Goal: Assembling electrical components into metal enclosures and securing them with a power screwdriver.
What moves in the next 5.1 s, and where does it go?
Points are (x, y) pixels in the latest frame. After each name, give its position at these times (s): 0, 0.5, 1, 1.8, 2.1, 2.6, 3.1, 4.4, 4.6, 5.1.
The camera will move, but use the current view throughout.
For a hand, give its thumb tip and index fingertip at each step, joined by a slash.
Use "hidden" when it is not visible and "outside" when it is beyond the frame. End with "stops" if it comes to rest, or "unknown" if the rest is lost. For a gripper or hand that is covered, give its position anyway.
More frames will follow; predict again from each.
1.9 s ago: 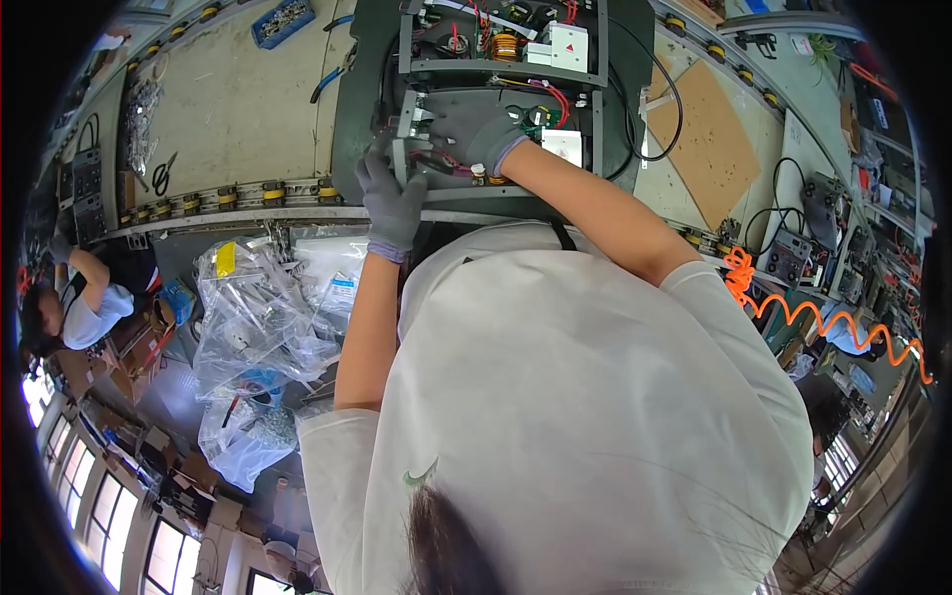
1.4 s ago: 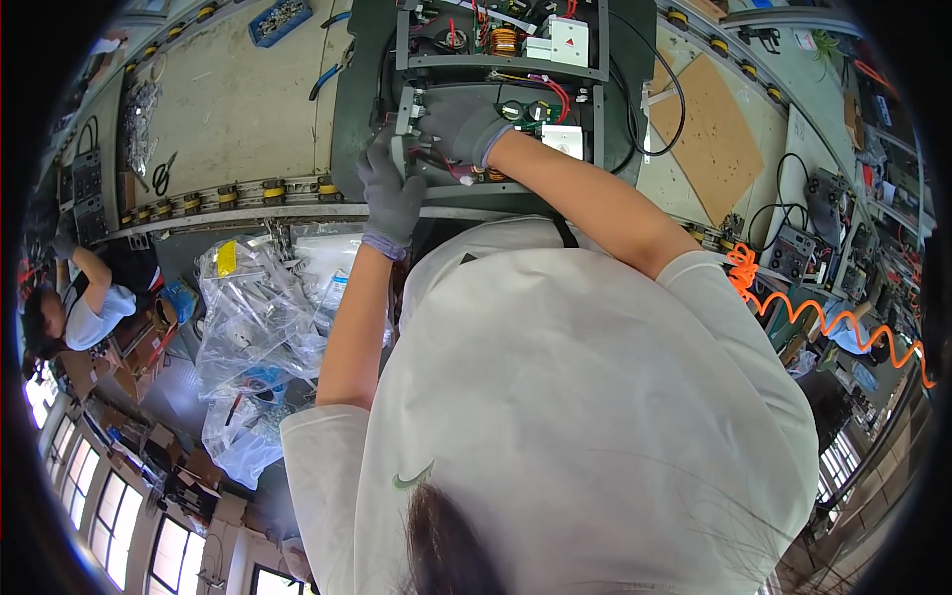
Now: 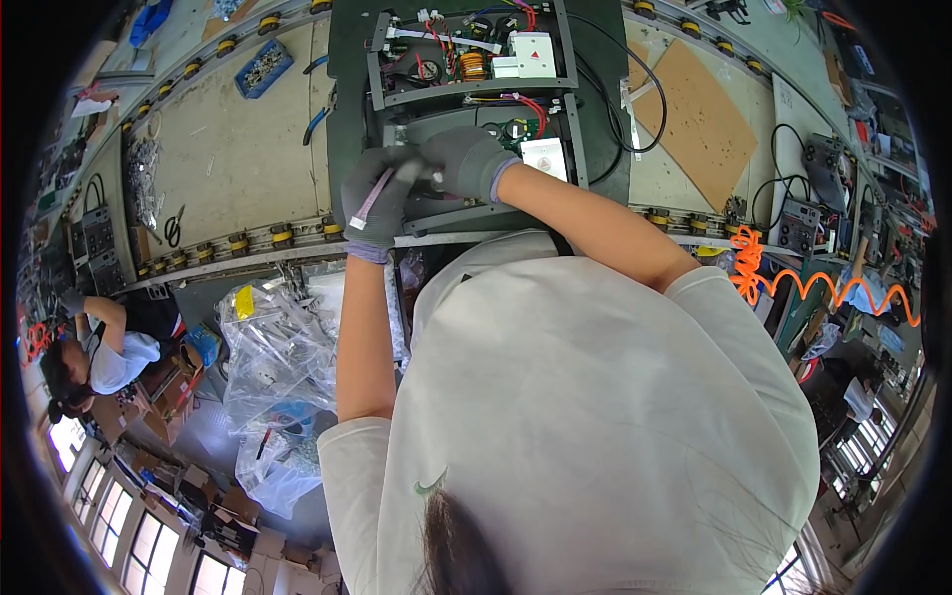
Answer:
white ribbon cable: (375, 195) (362, 185) (372, 201) (374, 199) (375, 195) (394, 206) (361, 197) (363, 194) (362, 192) (442, 160)
left hand: (416, 161)/(407, 153) (392, 151)/(390, 154) (381, 159)/(374, 146) (380, 158)/(377, 140) (382, 159)/(378, 138) (412, 161)/(401, 152) (384, 163)/(379, 148) (375, 164)/(383, 149) (377, 162)/(387, 148) (444, 178)/(441, 153)
right hand: (430, 170)/(420, 164) (414, 166)/(413, 158) (426, 144)/(421, 130) (411, 142)/(411, 137) (404, 135)/(407, 135) (418, 153)/(422, 144) (421, 177)/(420, 172) (395, 166)/(402, 179) (402, 167)/(399, 177) (456, 168)/(442, 134)

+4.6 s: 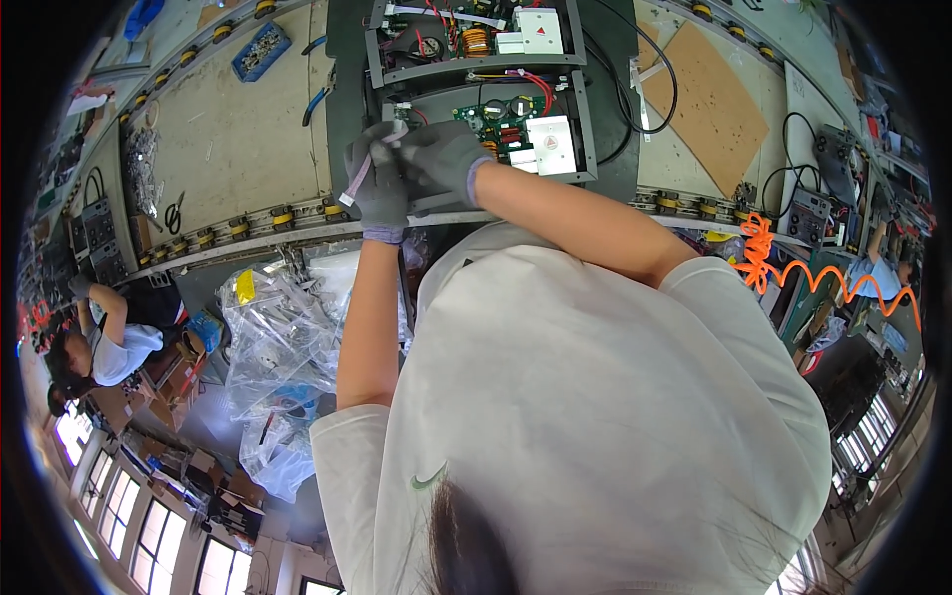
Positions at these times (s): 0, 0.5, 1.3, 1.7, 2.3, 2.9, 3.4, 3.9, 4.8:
white ribbon cable: (361, 173) (442, 139) hidden hidden hidden hidden hidden hidden hidden
left hand: (376, 142)/(387, 128) (445, 158)/(442, 132) (446, 150)/(435, 141) (449, 151)/(432, 143) (450, 159)/(439, 139) (449, 153)/(432, 145) (451, 146)/(433, 143) (445, 136)/(439, 123) (397, 132)/(376, 103)
right hand: (402, 147)/(400, 157) (457, 147)/(442, 113) (493, 186)/(480, 166) (550, 140)/(548, 126) (546, 146)/(546, 131) (544, 148)/(543, 133) (549, 145)/(545, 129) (465, 107)/(477, 97) (420, 126)/(412, 116)

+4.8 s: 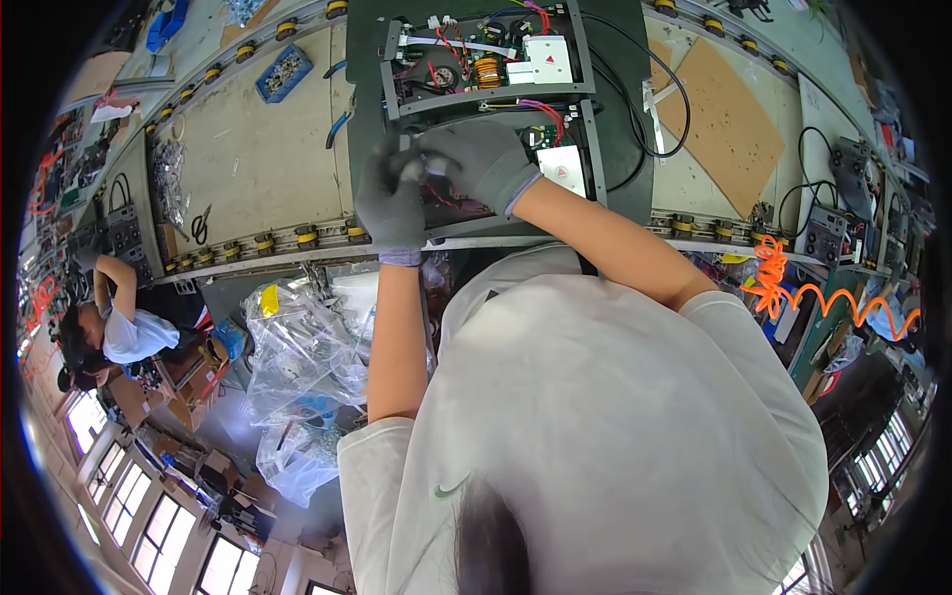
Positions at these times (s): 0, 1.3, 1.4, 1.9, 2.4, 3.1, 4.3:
left hand: (414, 162)/(393, 133) (405, 166)/(397, 149) (409, 165)/(395, 148) (410, 156)/(400, 144) (415, 75)/(404, 65) (386, 82)/(393, 74) (391, 77)/(395, 73)
right hand: (436, 157)/(428, 147) (423, 150)/(431, 147) (422, 148)/(427, 142) (459, 47)/(473, 36) (445, 63)/(443, 54) (440, 70)/(438, 69) (429, 70)/(432, 60)

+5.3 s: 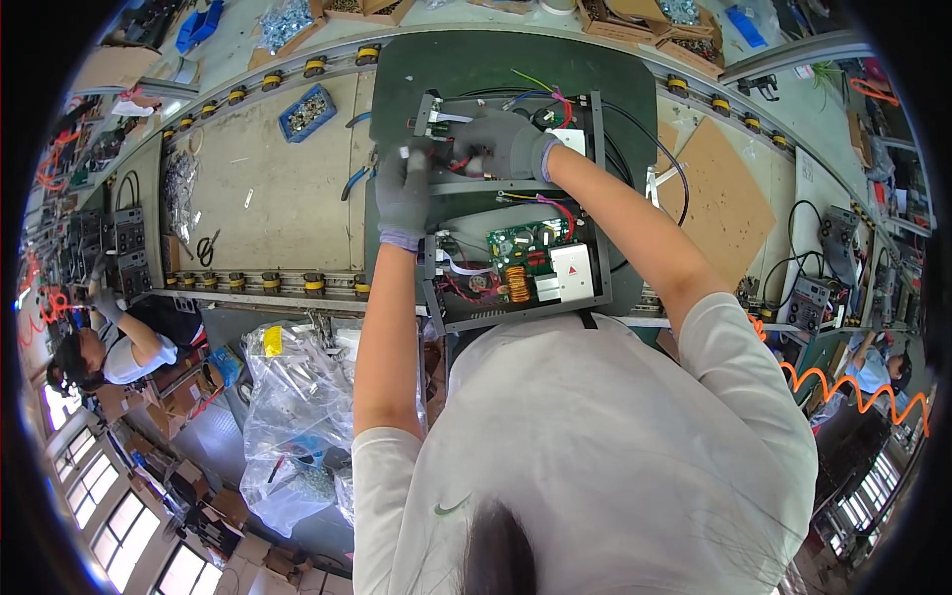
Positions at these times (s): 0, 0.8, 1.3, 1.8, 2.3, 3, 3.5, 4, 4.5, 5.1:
white ribbon cable: (451, 118) (451, 118) (451, 118) (451, 118) hidden hidden (457, 104) (410, 119) (402, 139) (393, 138)
left hand: (414, 151)/(420, 142) (425, 153)/(424, 143) (418, 151)/(416, 137) (410, 146)/(400, 131) (414, 149)/(404, 132) (435, 136)/(414, 110) (438, 119)/(434, 103) (381, 109)/(383, 101) (445, 112)/(441, 102) (425, 115)/(422, 96)
right hand: (468, 161)/(460, 148) (457, 145)/(459, 139) (468, 156)/(454, 141) (461, 143)/(461, 136) (451, 143)/(449, 135) (440, 163)/(438, 143) (464, 137)/(465, 127) (447, 157)/(448, 149) (451, 110)/(454, 103) (446, 111)/(451, 105)

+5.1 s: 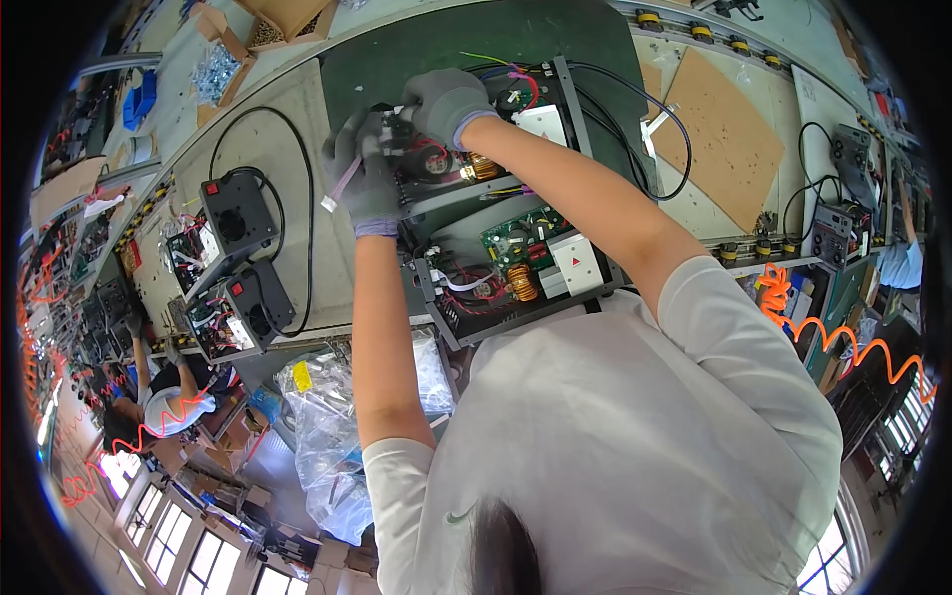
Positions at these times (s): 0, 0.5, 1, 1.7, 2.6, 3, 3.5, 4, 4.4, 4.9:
left hand: (376, 135)/(367, 115) (373, 139)/(363, 123) (379, 136)/(371, 120) (364, 146)/(356, 127) (359, 146)/(367, 130) (361, 143)/(374, 132) (388, 158)/(380, 142) (406, 125)/(396, 113) (427, 132)/(416, 126) (444, 147)/(425, 146)
right hand: (400, 119)/(405, 109) (403, 114)/(405, 110) (402, 110)/(399, 105) (405, 117)/(407, 109) (406, 153)/(412, 149) (393, 148)/(399, 140) (372, 214)/(353, 194) (440, 97)/(440, 84) (436, 216)/(436, 166) (530, 132)/(527, 118)

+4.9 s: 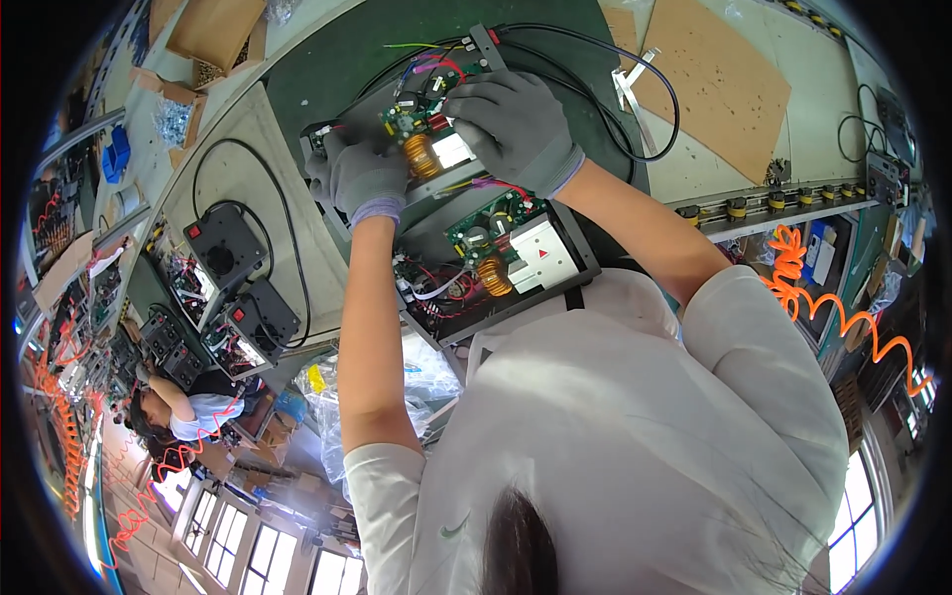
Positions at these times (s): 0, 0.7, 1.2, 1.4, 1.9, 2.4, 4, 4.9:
left hand: (391, 149)/(374, 151) (390, 151)/(380, 156) (388, 151)/(380, 155) (387, 150)/(377, 145) (404, 156)/(382, 159) (389, 146)/(377, 146) (311, 183)/(299, 169) (356, 191)/(346, 188)
right hand: (462, 122)/(455, 109) (461, 127)/(458, 114) (458, 128)/(455, 116) (460, 127)/(457, 117) (463, 129)/(459, 118) (465, 126)/(459, 117) (348, 154)/(327, 151) (374, 188)/(373, 182)

